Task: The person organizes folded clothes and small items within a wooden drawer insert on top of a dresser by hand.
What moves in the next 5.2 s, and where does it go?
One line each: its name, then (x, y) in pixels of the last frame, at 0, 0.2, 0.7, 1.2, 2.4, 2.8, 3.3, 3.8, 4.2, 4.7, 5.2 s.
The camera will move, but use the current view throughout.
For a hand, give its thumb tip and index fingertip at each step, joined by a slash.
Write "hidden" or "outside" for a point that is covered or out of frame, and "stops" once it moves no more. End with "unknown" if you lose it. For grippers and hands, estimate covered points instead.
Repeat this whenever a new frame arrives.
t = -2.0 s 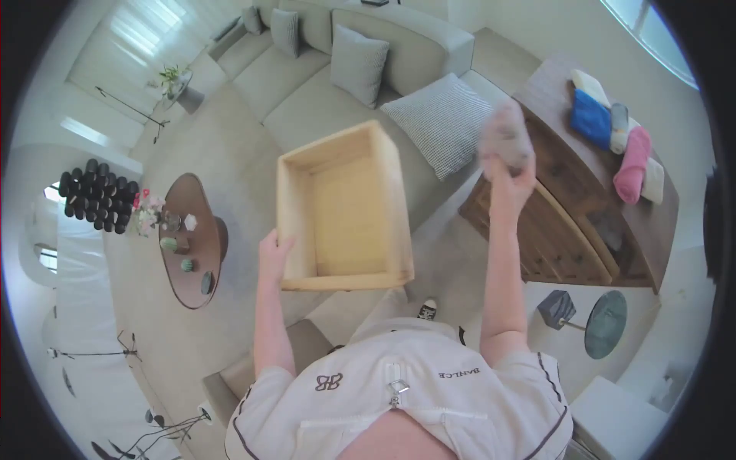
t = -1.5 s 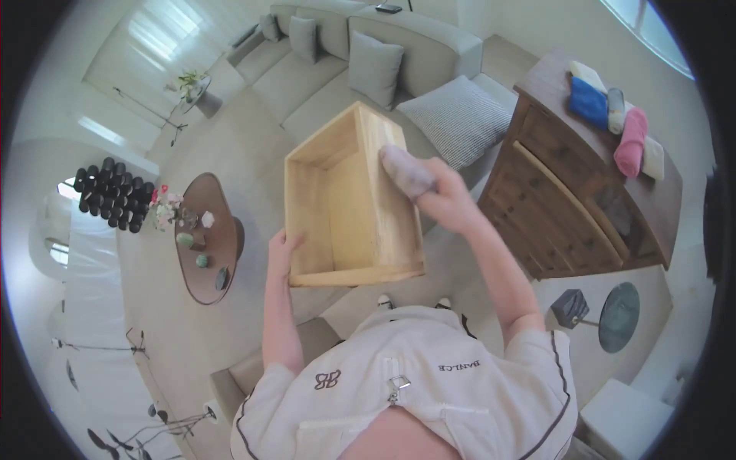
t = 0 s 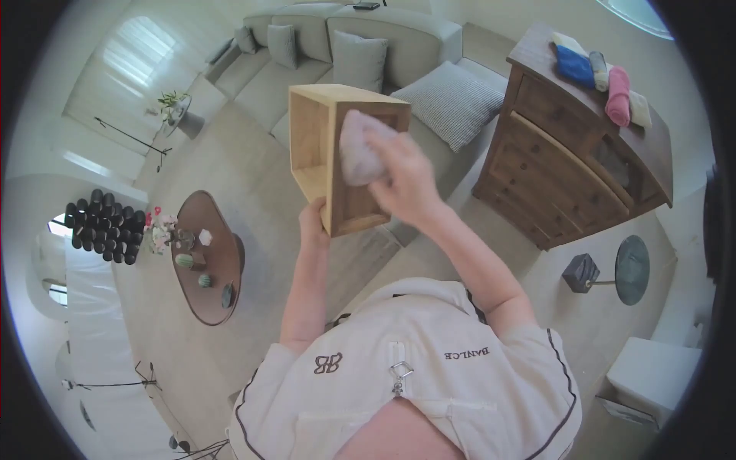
wooden drawer: (343, 156) (339, 142) (307, 154) (293, 155) (310, 148) (383, 174) (398, 194) (393, 187) (402, 171) (408, 175) (420, 165)
mauve patterned folded cloth: (363, 147) (349, 215) (395, 158) (378, 68) (406, 103) (457, 119) (461, 103) (495, 123) (483, 172) (486, 176) (494, 184)
left hand: (325, 199)/(326, 200) (335, 197)/(334, 190) (295, 192)/(300, 184) (292, 225)/(309, 241) (302, 245)/(305, 225) (328, 204)/(323, 205) (339, 195)/(338, 190) (329, 195)/(331, 182) (336, 187)/(335, 168) (354, 197)/(349, 169) (328, 194)/(306, 177)
right hand: (385, 176)/(373, 141) (376, 227)/(349, 207) (393, 183)/(412, 143) (390, 99)/(388, 62) (419, 122)/(423, 111) (478, 145)/(477, 135) (473, 124)/(468, 108) (497, 140)/(494, 126) (471, 186)/(484, 167) (459, 184)/(472, 171) (465, 182)/(481, 185)

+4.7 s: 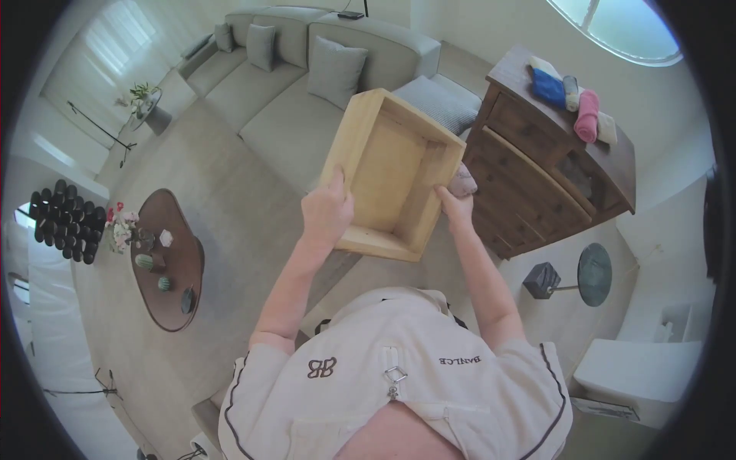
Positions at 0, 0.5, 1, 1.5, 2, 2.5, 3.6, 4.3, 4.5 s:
wooden drawer: (391, 176) (398, 170) (398, 162) (377, 167) (376, 174) (438, 139) (556, 305) (519, 295) (503, 304)
mauve patterned folded cloth: (462, 181) (468, 189) (459, 199) (443, 206) (411, 231) (474, 184) hidden (460, 316) (448, 327)
left hand: (339, 194)/(337, 166) (317, 189)/(293, 172) (352, 195)/(325, 182) (339, 187)/(302, 175) (355, 163)/(313, 146) (444, 149)/(430, 78) (543, 331)/(605, 275) (514, 285)/(516, 208) (490, 297)/(508, 230)
right hand: (438, 187)/(449, 177) (442, 186)/(455, 191) (432, 191)/(441, 193) (417, 198)/(425, 202) (399, 215)/(398, 222) (463, 181)/(459, 172) (582, 311)/(590, 254) (467, 322)/(473, 302) (457, 340)/(462, 323)

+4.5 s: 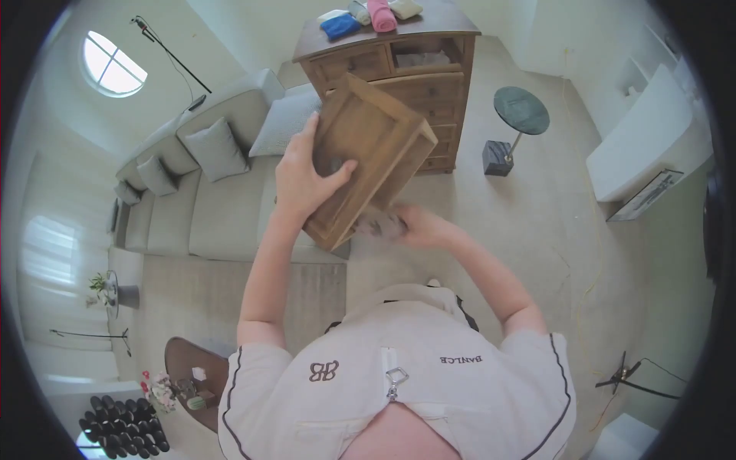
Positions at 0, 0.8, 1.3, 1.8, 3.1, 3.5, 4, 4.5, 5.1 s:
wooden drawer: (368, 159) (357, 209) (297, 195) (291, 186) (269, 183) (289, 206) (281, 204) stops
mauve patterned folded cloth: (379, 223) (366, 166) (336, 94) (293, 156) (306, 139) (292, 147) (288, 159) (265, 148) (262, 128)
left hand: (351, 163)/(312, 115) (355, 242)/(366, 195) (264, 205)/(240, 178) (234, 200)/(234, 198) (253, 213)/(259, 213) (276, 237)/(283, 237) (270, 225)/(273, 236) (260, 147)/(267, 150) (251, 127)/(254, 129)
right hand: (394, 226)/(390, 212) (388, 161)/(381, 153) (338, 113)/(340, 101) (296, 170)/(300, 159) (304, 138)/(312, 139) (294, 148)/(295, 150) (290, 162)/(291, 162) (269, 138)/(271, 131) (269, 115)/(270, 118)

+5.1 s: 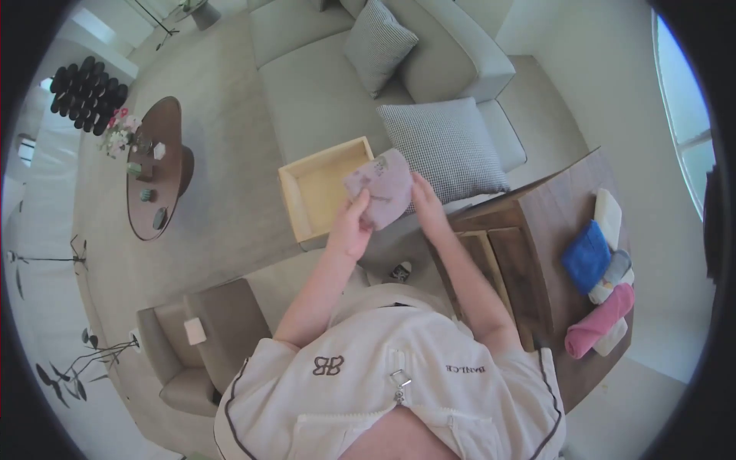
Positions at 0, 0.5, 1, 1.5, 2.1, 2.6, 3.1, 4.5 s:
mauve patterned folded cloth: (381, 187) (348, 191) (313, 178) (318, 199) (347, 186) (355, 188) (356, 187) (353, 168)
left hand: (367, 185)/(374, 176) (319, 166)/(358, 162) (309, 159)/(335, 156) (316, 166)/(349, 188) (342, 185)/(346, 183) (340, 197)/(352, 182) (331, 201)/(332, 169) (347, 166)/(333, 167)
right hand: (408, 187)/(413, 169) (337, 239)/(346, 190) (330, 192)/(338, 145) (330, 192)/(339, 173) (358, 199)/(363, 202) (369, 181)/(355, 187) (363, 191)/(363, 184) (418, 219)/(417, 214)

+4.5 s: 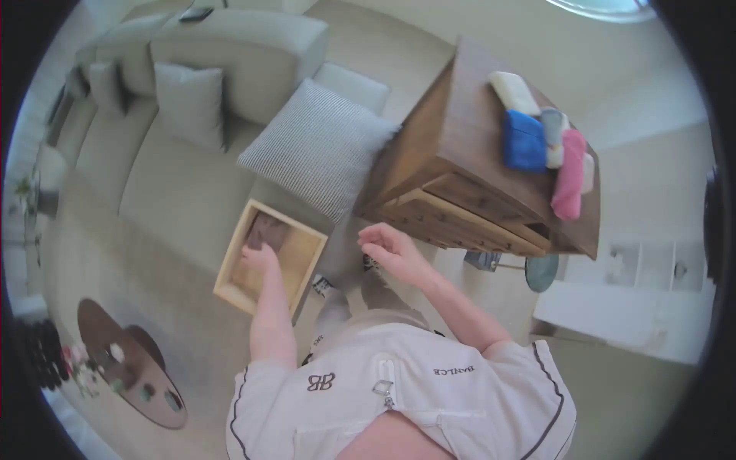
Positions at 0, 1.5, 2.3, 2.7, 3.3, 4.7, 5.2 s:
beige folded cloth: (588, 174) (592, 180) (493, 191) (447, 208) (538, 135) stops
cream folded cloth: (565, 124) (565, 124) (565, 124) (565, 124) (567, 138) (441, 252) (293, 297)
left hand: (261, 235)/(251, 245) (507, 197)/(516, 169) (524, 221)/(498, 172) (463, 224)/(446, 193) (556, 149)/(531, 95) (425, 266)/(391, 203) (305, 295)/(246, 255)
right hand: (369, 244)/(363, 238) (575, 164)/(584, 148) (542, 208)/(525, 180) (511, 196)/(505, 188) (570, 147)/(577, 140) (457, 237)/(444, 214) (317, 291)/(333, 280)

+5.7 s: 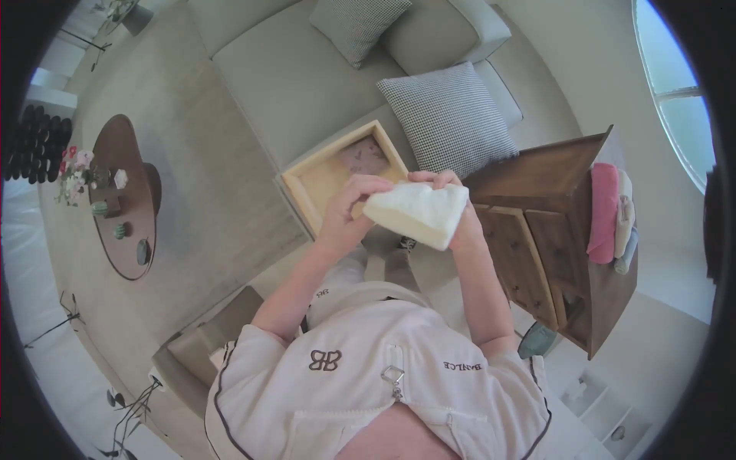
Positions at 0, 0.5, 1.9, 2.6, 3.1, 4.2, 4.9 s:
cream folded cloth: (419, 210) (387, 196) (362, 159) (374, 162) stops
white folded towel: (624, 184) (624, 184) (624, 184) (624, 188) (605, 249) (486, 178) (461, 182)
left hand: (384, 203)/(389, 185) (385, 209)/(378, 190) (380, 172)/(366, 154) (442, 168)/(433, 157) (582, 256)/(602, 199) (503, 196)/(501, 162) (481, 215)/(463, 175)
right hand: (436, 192)/(434, 186) (410, 194)/(404, 188) (616, 236)/(613, 240) (628, 205)/(628, 206) (636, 254)/(642, 244) (499, 252)/(535, 178) (469, 214)/(488, 177)

